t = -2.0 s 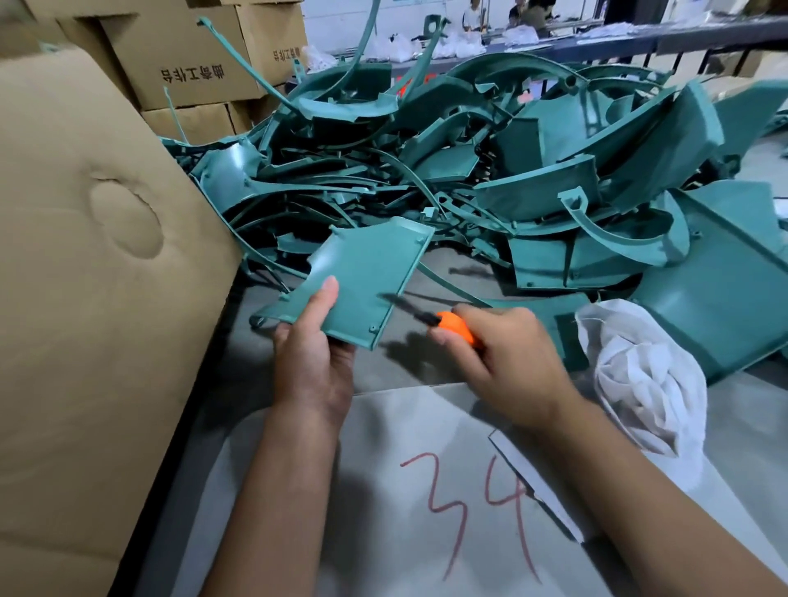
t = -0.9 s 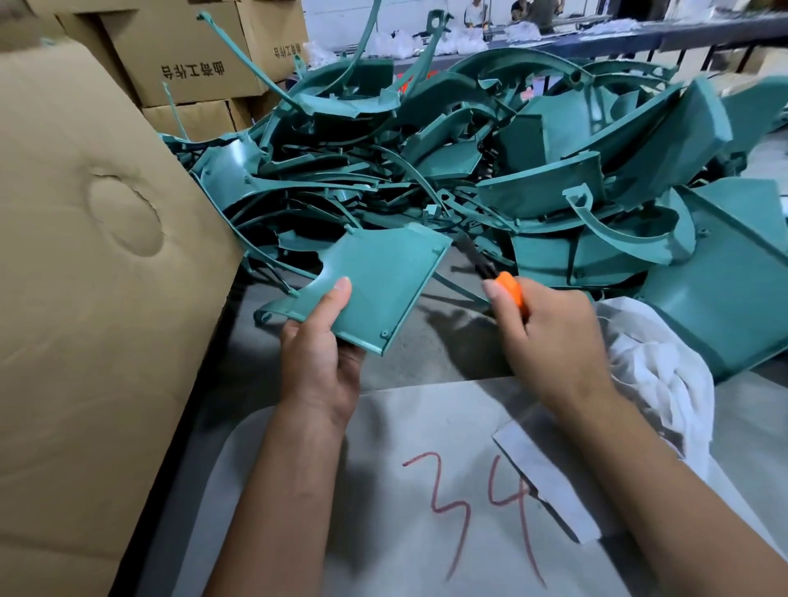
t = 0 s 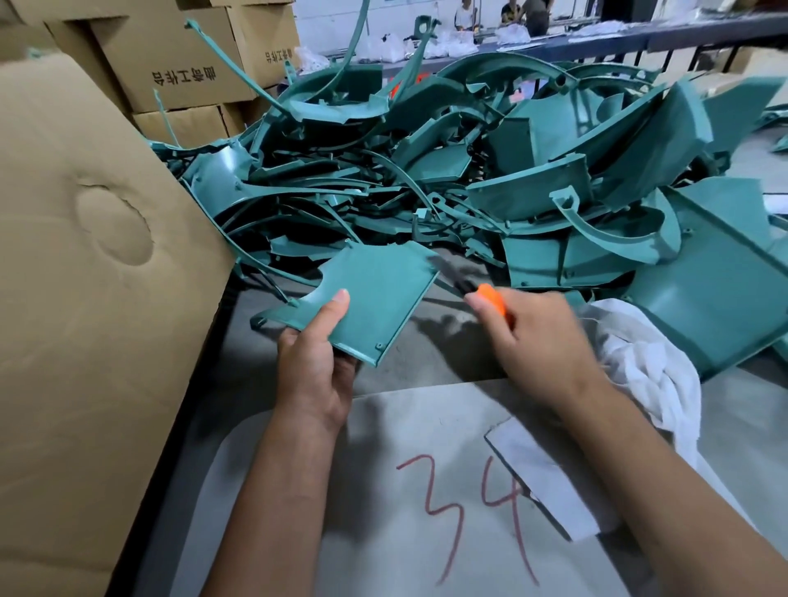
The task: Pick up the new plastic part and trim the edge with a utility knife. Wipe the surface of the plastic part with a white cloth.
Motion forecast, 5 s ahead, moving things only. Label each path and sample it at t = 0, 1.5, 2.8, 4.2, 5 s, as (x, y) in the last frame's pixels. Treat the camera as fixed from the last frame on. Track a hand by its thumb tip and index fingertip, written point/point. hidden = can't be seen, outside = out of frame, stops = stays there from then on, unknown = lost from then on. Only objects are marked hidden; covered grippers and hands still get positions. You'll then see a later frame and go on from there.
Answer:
teal plastic part: (366, 297) (411, 310) (362, 289) (400, 274) (434, 303)
orange utility knife: (490, 300) (483, 390) stops
white cloth: (640, 375) (555, 385) (431, 364) (455, 356) (526, 331)
left hand: (350, 296)/(342, 285) (398, 321)/(392, 302) (353, 317)/(349, 302) (413, 314)/(391, 294) (439, 335)/(430, 296)
right hand: (469, 295)/(495, 339) (536, 308)/(535, 294) (409, 352)/(405, 322) (435, 327)/(428, 324) (508, 283)/(507, 289)

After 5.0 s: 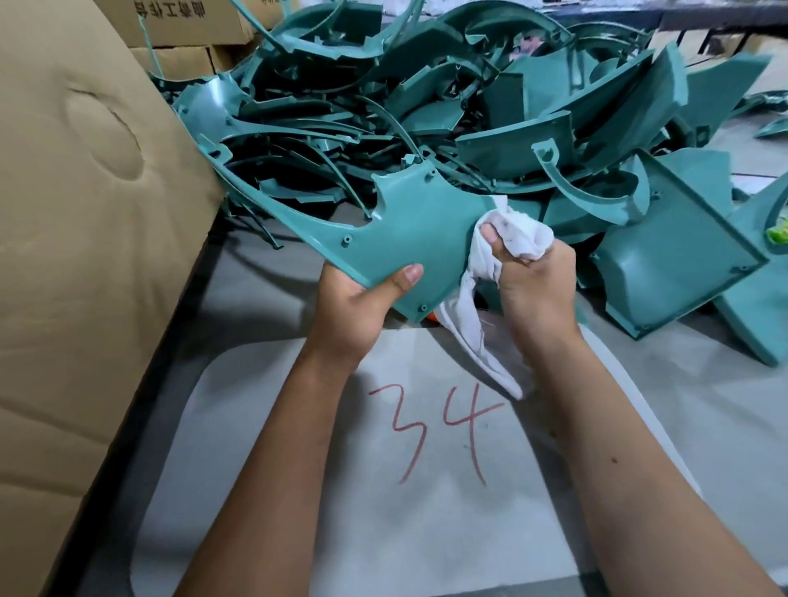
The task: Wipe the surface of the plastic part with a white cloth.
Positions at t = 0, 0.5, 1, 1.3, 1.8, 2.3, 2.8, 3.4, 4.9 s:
teal plastic part: (412, 240) (398, 253) (404, 232) (400, 250) (392, 276) (393, 251) (405, 268) (415, 271) (406, 215)
white cloth: (492, 265) (478, 289) (490, 280) (481, 298) (469, 317) (456, 329) (469, 325) (506, 278) (449, 278)
left hand: (416, 271)/(410, 234) (384, 258)/(387, 243) (424, 264)/(410, 237) (403, 284)/(402, 264) (373, 296)/(376, 257) (354, 248)/(363, 258) (369, 246)/(370, 256) (374, 265)/(386, 272) (367, 248)/(388, 236)
right hand: (484, 229)/(483, 234) (463, 258)/(460, 244) (472, 240)/(484, 231) (458, 248)/(464, 248) (470, 230)/(441, 239) (435, 238)/(453, 278) (431, 265)/(465, 288) (545, 199)/(530, 203) (449, 216)/(411, 235)

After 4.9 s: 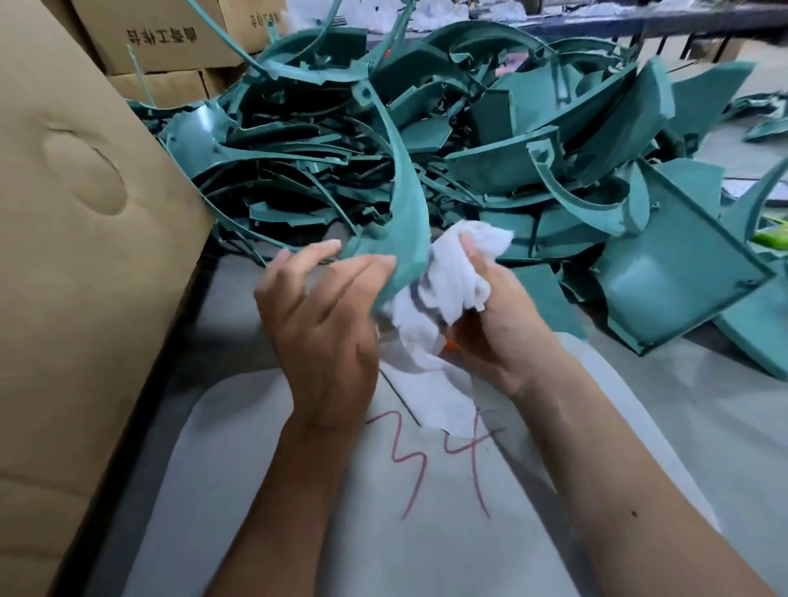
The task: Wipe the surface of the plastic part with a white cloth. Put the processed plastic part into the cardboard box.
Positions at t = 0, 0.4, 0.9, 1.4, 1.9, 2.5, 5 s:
teal plastic part: (396, 240) (397, 247) (380, 270) (317, 311) (365, 257) (367, 240) hidden
white cloth: (443, 302) (438, 331) (433, 333) (554, 265) (414, 318) (426, 306) (204, 468)
left hand: (357, 277)/(378, 263) (357, 316)/(339, 235) (371, 299)/(367, 280) (285, 306)/(280, 287) (367, 280)/(359, 265) (353, 289)/(355, 273) unknown
right hand: (439, 240)/(403, 259) (436, 292)/(447, 292) (414, 291)/(424, 284) (619, 221)/(618, 221) (389, 301)/(402, 312) (406, 288)/(406, 286) outside

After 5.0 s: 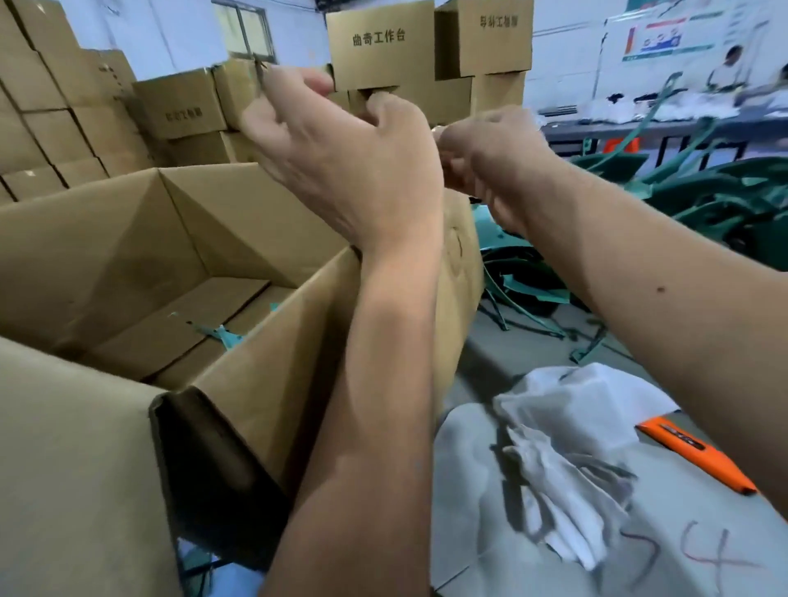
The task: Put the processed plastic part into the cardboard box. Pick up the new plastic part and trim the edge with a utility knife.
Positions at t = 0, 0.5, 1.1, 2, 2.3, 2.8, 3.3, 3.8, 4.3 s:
orange utility knife: (692, 452) (713, 460) outside outside outside (664, 356) (712, 442) outside outside
white cloth: (573, 449) (595, 469) (572, 465) (572, 465) (572, 465) (553, 466) (603, 507) (604, 501) (604, 501)
teal plastic part: outside outside outside (774, 357) (690, 262) (575, 262) (591, 270) (731, 350) (701, 352)
left hand: (360, 112)/(329, 93) (661, 473)/(613, 407) (690, 363)/(689, 347) (606, 297)/(638, 286) (581, 317)/(577, 314) (515, 329)/(515, 333) (530, 333)/(533, 304) (580, 349)/(567, 378) (558, 325)/(525, 315)
right hand: (431, 145)/(436, 151) (647, 429)/(675, 426) (753, 387)/(766, 374) outside (723, 379)/(729, 390) (596, 372)/(610, 361) (703, 502)/(679, 488) (778, 344)/(752, 343) (696, 368)/(715, 354)

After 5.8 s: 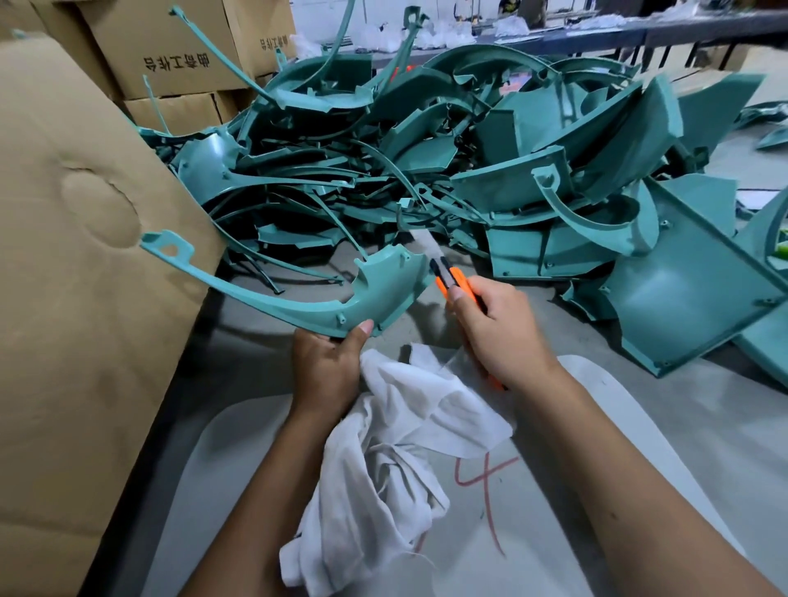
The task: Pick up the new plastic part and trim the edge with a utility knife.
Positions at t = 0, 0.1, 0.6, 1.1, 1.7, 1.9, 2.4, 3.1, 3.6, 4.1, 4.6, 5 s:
orange utility knife: (458, 289) (473, 286) (490, 279) (480, 277) (458, 286) (482, 278) (491, 275) (485, 281) (447, 309) (507, 275) (492, 281) (479, 292)
teal plastic part: (384, 289) (390, 288) (394, 289) (391, 287) (390, 287) (393, 288) (382, 286) (387, 199) (386, 241) (382, 244) stops
left hand: (365, 323)/(364, 322) (368, 323)/(367, 323) (371, 323)/(369, 333) (370, 322)/(370, 325) (372, 321)/(371, 320) (369, 322)/(368, 324) (361, 322)/(360, 313) (340, 211)/(340, 208) (343, 249)/(347, 258) (335, 249)/(338, 257) stops
right hand: (452, 287)/(453, 317) (469, 285)/(474, 316) (488, 280)/(493, 312) (476, 277)/(475, 306) (456, 290)/(459, 319) (476, 278)/(476, 310) (493, 276)/(496, 310) (466, 276)/(475, 297) (428, 309)/(448, 333) (493, 265)/(509, 302) (476, 275)/(492, 310) (458, 286)/(476, 318)

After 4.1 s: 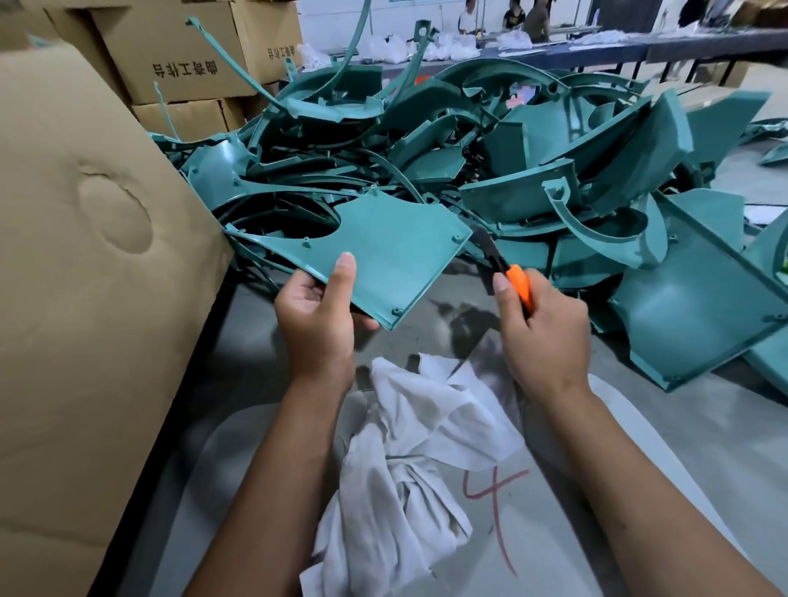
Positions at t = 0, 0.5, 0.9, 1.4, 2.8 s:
orange utility knife: (516, 286) (502, 292) (489, 302) (447, 336) (493, 301)
right hand: (503, 275)/(518, 313) (485, 285)/(502, 321) (468, 296)/(485, 328) (427, 333)/(450, 352) (487, 285)/(486, 321)

